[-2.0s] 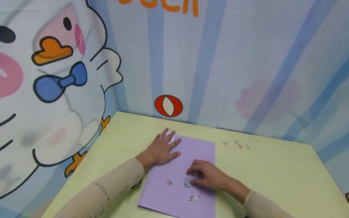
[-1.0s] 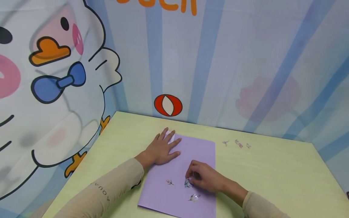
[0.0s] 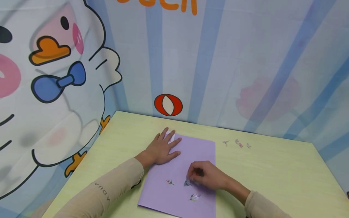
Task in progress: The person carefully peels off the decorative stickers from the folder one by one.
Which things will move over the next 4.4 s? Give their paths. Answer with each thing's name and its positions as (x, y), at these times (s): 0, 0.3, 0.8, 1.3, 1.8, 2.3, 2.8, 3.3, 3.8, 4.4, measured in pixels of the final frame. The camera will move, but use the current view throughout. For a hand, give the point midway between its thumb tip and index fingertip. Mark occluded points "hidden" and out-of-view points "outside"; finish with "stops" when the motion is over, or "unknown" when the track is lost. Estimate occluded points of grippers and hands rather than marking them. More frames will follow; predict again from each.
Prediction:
blue floral sticker: (188, 182) (187, 180) (190, 178) (197, 171) (211, 160) (227, 146) (241, 143) (251, 144) (257, 147) (258, 148)
right hand: (188, 172) (188, 171) (190, 169) (197, 164) (210, 152) (226, 141) (239, 137) (249, 138) (253, 140) (255, 143)

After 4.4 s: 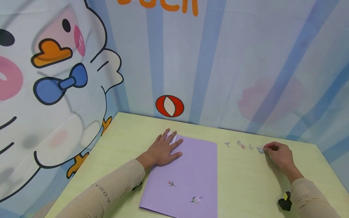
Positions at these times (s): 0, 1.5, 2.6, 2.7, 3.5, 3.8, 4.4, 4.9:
right hand: (257, 145) (255, 141) (221, 140) (218, 142) (199, 162) (193, 175) (192, 191) (192, 193)

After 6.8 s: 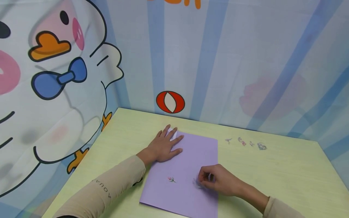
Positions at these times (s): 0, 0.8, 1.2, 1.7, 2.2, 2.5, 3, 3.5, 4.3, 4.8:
purple flower sticker: (197, 183) (205, 172) (213, 161) (224, 154) (241, 147) (254, 145) (270, 144) (274, 148) stops
right hand: (198, 177) (204, 166) (211, 156) (221, 150) (238, 145) (248, 141) (264, 141) (269, 145) stops

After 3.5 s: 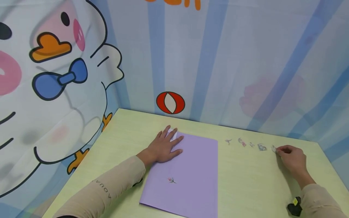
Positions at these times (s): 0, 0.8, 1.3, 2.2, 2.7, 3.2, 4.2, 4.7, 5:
right hand: (269, 146) (271, 147) (272, 148) (247, 138) (217, 146) (202, 150) (174, 169) (174, 175) (174, 175)

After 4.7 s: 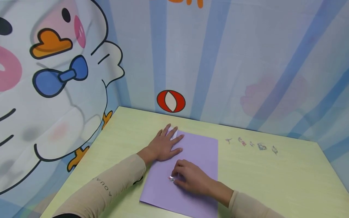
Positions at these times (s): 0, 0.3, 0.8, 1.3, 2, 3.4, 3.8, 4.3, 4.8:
pink rosebud sticker: (172, 179) (172, 179) (172, 179) (173, 180) (187, 163) (231, 148) stops
right hand: (173, 174) (174, 174) (173, 173) (172, 173) (186, 157) (227, 144) stops

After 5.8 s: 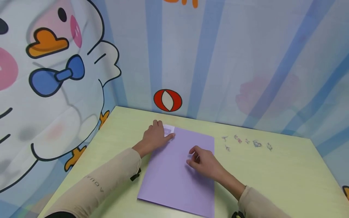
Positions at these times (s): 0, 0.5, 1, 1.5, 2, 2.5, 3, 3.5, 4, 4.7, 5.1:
purple folder: (180, 169) (180, 169) (180, 168) (181, 163) (180, 162) (179, 164) (180, 156) (187, 136) (206, 124) (208, 151) (206, 153)
left hand: (167, 129) (168, 134) (166, 128) (165, 120) (163, 119) (161, 122) (163, 113) (175, 110) (199, 130) (222, 165) (224, 172)
right hand: (187, 154) (172, 168) (171, 168) (172, 163) (170, 163) (170, 163) (172, 153) (185, 138) (207, 131) (232, 130) (233, 139)

